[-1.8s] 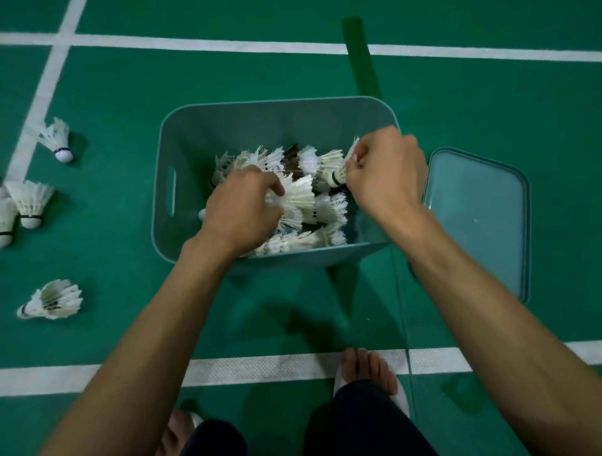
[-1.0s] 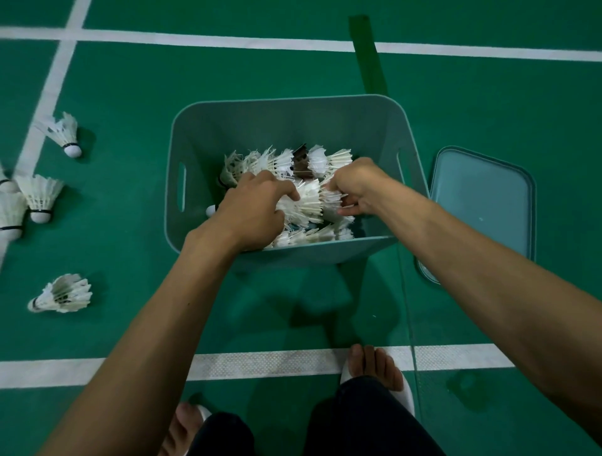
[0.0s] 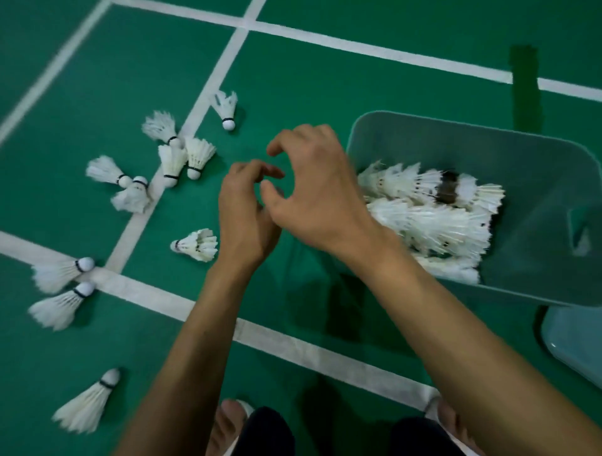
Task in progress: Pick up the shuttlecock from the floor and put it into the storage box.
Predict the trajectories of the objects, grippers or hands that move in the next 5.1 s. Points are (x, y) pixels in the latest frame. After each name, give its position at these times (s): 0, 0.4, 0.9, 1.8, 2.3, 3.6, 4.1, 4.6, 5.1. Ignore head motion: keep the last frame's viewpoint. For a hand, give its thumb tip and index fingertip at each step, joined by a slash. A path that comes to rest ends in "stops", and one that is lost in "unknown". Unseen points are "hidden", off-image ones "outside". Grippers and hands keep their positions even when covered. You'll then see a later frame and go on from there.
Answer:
white shuttlecock with ruffled feathers: (197, 244) (197, 244) (162, 193) (448, 130) (434, 210) (450, 218) (420, 154) (414, 156) (417, 161)
cream feather shuttlecock: (172, 164) (172, 164) (172, 164) (419, 83) (415, 167) (444, 174) (432, 227) (375, 239) (382, 247)
cream feather shuttlecock: (198, 157) (198, 157) (188, 172) (360, 206) (533, 240) (501, 243) hidden hidden hidden
left hand: (278, 193)/(283, 181) (191, 270)/(187, 219) (167, 204)/(154, 187) (455, 175)/(448, 156) (438, 245)/(417, 201) (441, 245)/(447, 220) (424, 194)/(423, 171) (418, 184)/(409, 168) (417, 189)/(408, 174)
right hand: (266, 180)/(277, 160) (211, 209)/(215, 177) (184, 164)/(176, 156) (494, 105)/(460, 82) (570, 228)/(583, 208) (507, 181)/(509, 164) (448, 225)/(451, 224) (379, 244)/(393, 238) (393, 246)/(396, 247)

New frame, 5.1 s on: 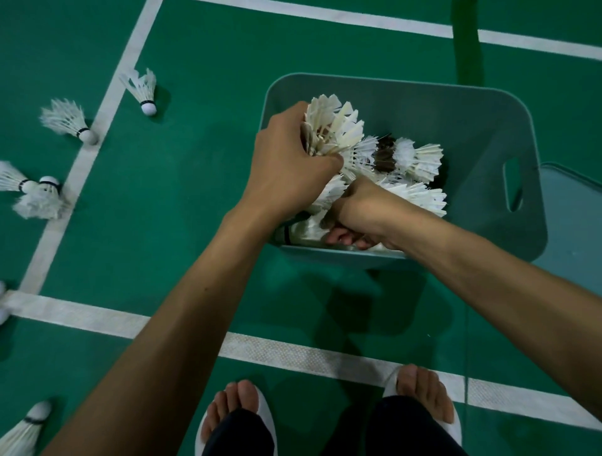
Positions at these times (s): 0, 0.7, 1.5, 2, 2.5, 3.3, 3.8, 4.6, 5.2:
white shuttlecock with ruffled feathers: (330, 126) (333, 135) (352, 177) (339, 221) (325, 223) (330, 223) (328, 221) hidden hidden
worn white shuttlecock: (40, 198) (40, 198) (40, 198) (40, 198) (40, 198) (40, 198) (40, 198) (40, 198) (54, 202)
left hand: (334, 158)/(324, 142) (340, 165)/(330, 144) (347, 195)/(350, 178) (289, 196)/(308, 199) (288, 204)/(304, 200) (316, 243)/(317, 211) (304, 213)/(317, 207) (139, 211)/(137, 192) (69, 183)/(22, 159)
right hand: (326, 223)/(331, 224) (321, 221)/(322, 223) (348, 158)/(366, 181) (344, 224)/(358, 224) (331, 225)/(333, 227) (339, 205)/(343, 219) (339, 215)/(340, 220) (117, 200)/(132, 182) (123, 117)/(85, 68)

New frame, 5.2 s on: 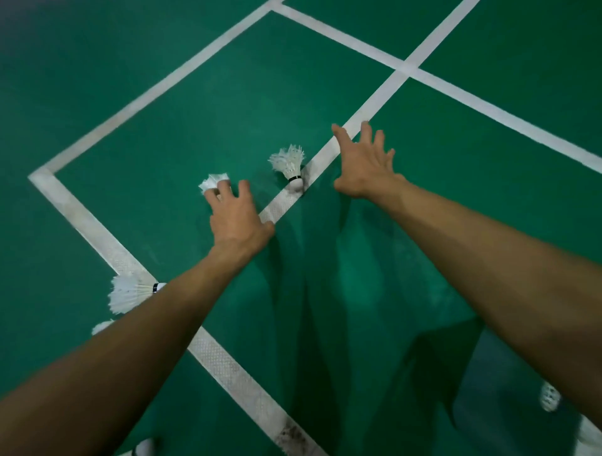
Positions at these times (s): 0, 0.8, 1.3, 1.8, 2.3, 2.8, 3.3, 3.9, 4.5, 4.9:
white shuttlecock with broken feathers: hidden hidden (427, 259) outside outside outside outside outside outside hidden
frayed white shuttlecock: (290, 166) (303, 209) (405, 287) outside outside outside outside outside outside outside
worn white shuttlecock: (252, 240) (272, 259) (366, 370) hidden hidden hidden hidden hidden (562, 401) (510, 387)
left hand: (266, 223)/(243, 186) (305, 218)/(294, 221) (426, 291)/(398, 300) outside outside outside outside outside outside outside/(543, 453)
right hand: (347, 187)/(338, 132) (312, 226)/(327, 158) (445, 275)/(455, 274) outside outside outside outside outside outside outside

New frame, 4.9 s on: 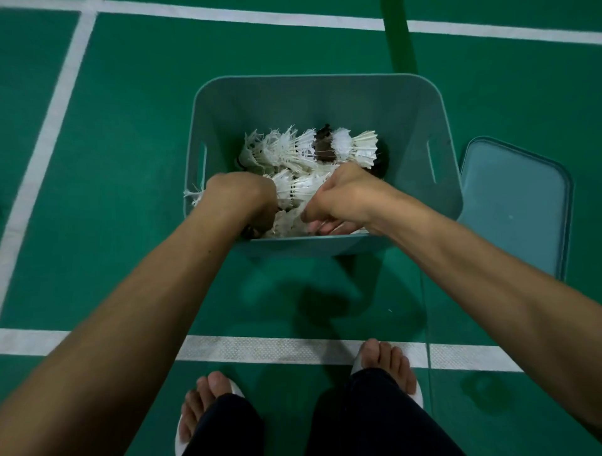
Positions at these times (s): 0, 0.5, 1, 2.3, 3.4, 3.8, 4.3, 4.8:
frayed white shuttlecock: (296, 222) (311, 217) (312, 213) (329, 216) hidden hidden hidden hidden
worn white shuttlecock: (195, 196) hidden hidden (349, 118) (369, 141) hidden hidden hidden
left hand: (253, 227)/(258, 224) (265, 236)/(266, 226) (267, 222)/(271, 206) (332, 80)/(343, 79) (293, 167)/(313, 142) (274, 170)/(292, 139) outside outside
right hand: (304, 220)/(311, 220) (318, 215)/(324, 212) (319, 211)/(323, 203) (362, 110)/(367, 116) (385, 129)/(379, 129) (328, 126)/(331, 120) (33, 279)/(31, 259) outside

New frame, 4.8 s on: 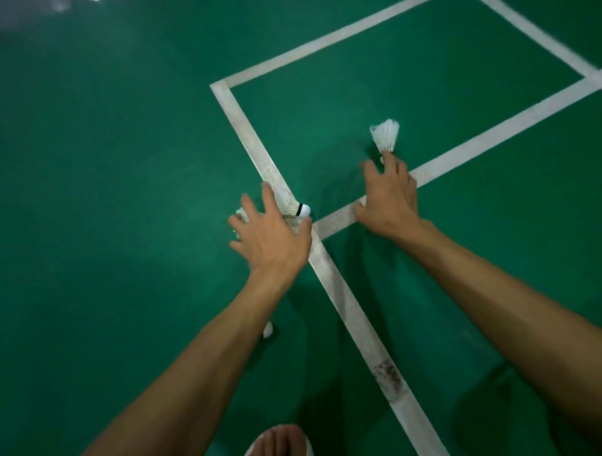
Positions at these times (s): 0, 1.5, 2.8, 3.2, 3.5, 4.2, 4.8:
white feather shuttlecock: (385, 139) outside outside outside hidden hidden hidden
white feather shuttlecock: (291, 203) (567, 289) outside outside outside outside outside
white feather shuttlecock: (242, 218) (466, 294) outside outside outside outside outside
left hand: (309, 213)/(266, 186) (579, 307)/(550, 291) outside outside outside outside outside
right hand: (364, 206)/(368, 168) outside outside outside outside outside outside

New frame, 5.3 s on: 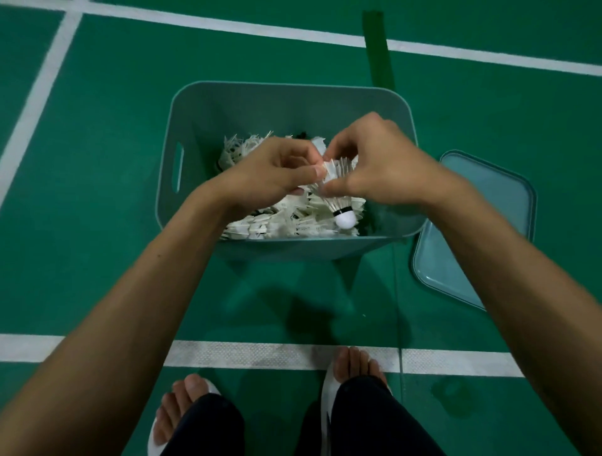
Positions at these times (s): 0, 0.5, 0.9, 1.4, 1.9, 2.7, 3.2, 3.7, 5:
white feather shuttlecock: (339, 193) (350, 216) (336, 219) (336, 220) (338, 211) hidden hidden hidden hidden
long white feather shuttlecock: outside outside outside outside outside outside outside (293, 133) (348, 222)
left hand: (325, 173)/(322, 180) (276, 227)/(279, 209) (266, 240)/(277, 210) (271, 233)/(276, 202) (153, 195)/(158, 189) outside outside (299, 126)/(307, 108) (303, 214)/(312, 212)
right hand: (314, 192)/(325, 175) (346, 200)/(355, 194) (334, 207)/(339, 209) (334, 199)/(359, 201) (329, 183)/(357, 179) (36, 382)/(24, 353) outside (310, 140)/(333, 142) (368, 213)/(367, 205)

